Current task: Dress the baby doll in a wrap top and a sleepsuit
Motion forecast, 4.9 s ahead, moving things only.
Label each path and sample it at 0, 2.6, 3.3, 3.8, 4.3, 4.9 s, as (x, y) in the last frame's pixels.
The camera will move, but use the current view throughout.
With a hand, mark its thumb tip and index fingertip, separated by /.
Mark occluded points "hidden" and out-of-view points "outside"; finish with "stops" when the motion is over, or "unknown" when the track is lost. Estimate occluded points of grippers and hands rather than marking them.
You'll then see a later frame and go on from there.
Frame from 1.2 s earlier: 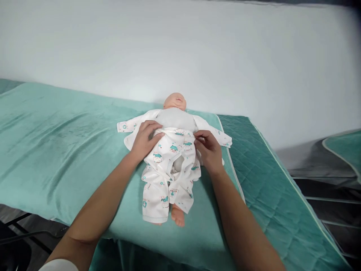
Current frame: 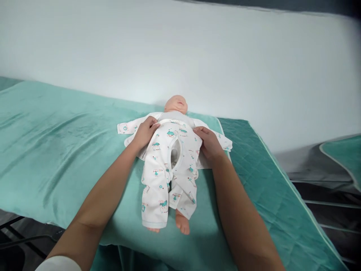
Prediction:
left hand: (159, 124)/(157, 127) (160, 125)/(165, 128) unknown
right hand: (193, 129)/(196, 132) (187, 139)/(189, 133) (190, 136)/(186, 136) (192, 138)/(186, 134) (193, 136)/(190, 132) (199, 133)/(195, 128)

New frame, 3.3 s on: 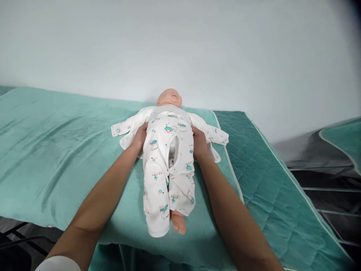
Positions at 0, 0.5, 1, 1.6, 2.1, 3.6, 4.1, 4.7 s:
white printed baby pants: (168, 167) (167, 167) (166, 166) (166, 166) (165, 165) (164, 173) (164, 182) (162, 173)
right hand: (185, 132)/(181, 132) (186, 133)/(180, 130) (187, 131)/(185, 128) (193, 128)/(189, 124) (185, 151)/(182, 156) (159, 234)/(145, 226) (146, 256)/(143, 259) (183, 165)/(176, 155)

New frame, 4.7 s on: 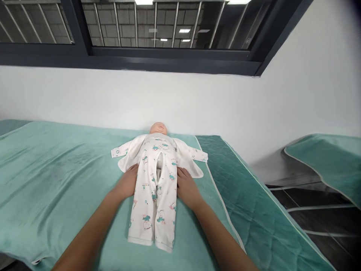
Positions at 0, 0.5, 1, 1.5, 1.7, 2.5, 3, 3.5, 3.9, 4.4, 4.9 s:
white printed baby pants: (155, 188) (157, 186) (163, 187) (161, 191) stops
white printed baby top: (184, 156) (184, 156) (184, 156) (184, 156) (183, 156) (161, 149) (161, 156) stops
right hand: (173, 181)/(167, 172) (168, 178)/(166, 169) (168, 182)/(164, 177) (183, 168)/(182, 168) (188, 160)/(193, 160) (168, 132)/(171, 139) (165, 137)/(166, 140) (163, 134)/(161, 135) (163, 134)/(162, 135) (159, 139)/(162, 138) (159, 141)/(159, 137)

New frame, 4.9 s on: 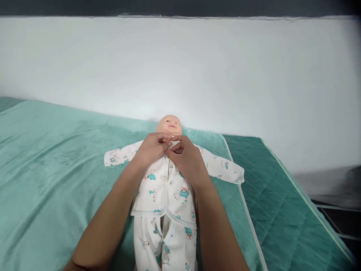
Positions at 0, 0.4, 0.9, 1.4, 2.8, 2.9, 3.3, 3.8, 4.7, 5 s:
white printed baby top: (168, 178) (168, 176) (167, 177) (166, 178) (168, 179) (168, 179) (168, 179) (169, 180) (168, 183) (169, 185)
left hand: (173, 144)/(177, 143) (166, 144)/(175, 142) (163, 148)/(174, 145) (164, 157)/(168, 157) (173, 164)/(170, 164) (173, 164)/(171, 164) (173, 167)/(173, 160) (171, 166)/(170, 160) (166, 187)/(164, 187) (173, 188)/(167, 187)
right hand: (168, 150)/(170, 141) (171, 150)/(173, 148) (171, 155)/(170, 144) (167, 170)/(173, 167) (167, 173)/(173, 164) (167, 173)/(173, 165) (169, 173)/(169, 161) (165, 176)/(166, 159) (172, 188)/(182, 206) (173, 183)/(177, 199)

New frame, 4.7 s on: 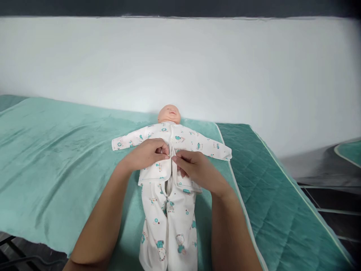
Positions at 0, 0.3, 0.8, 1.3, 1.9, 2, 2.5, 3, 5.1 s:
left hand: (169, 157)/(167, 158) (174, 153)/(170, 155) (175, 153)/(170, 154) (173, 158)/(171, 157) (165, 160)/(170, 153) (166, 161)/(170, 153) (169, 159)/(167, 164) (21, 264)/(30, 253) outside
right hand: (173, 157)/(182, 170) (174, 151)/(177, 165) (175, 147)/(175, 161) (177, 147)/(176, 155) (175, 148)/(175, 156) (174, 150)/(175, 155) (183, 148)/(184, 154) (187, 156)/(190, 157) unknown

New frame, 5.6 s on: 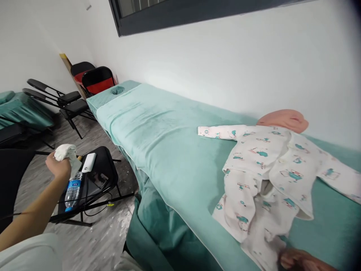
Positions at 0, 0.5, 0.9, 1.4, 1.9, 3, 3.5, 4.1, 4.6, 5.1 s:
bundled cream sleepsuit: (107, 160) (144, 137) hidden hidden outside outside stops

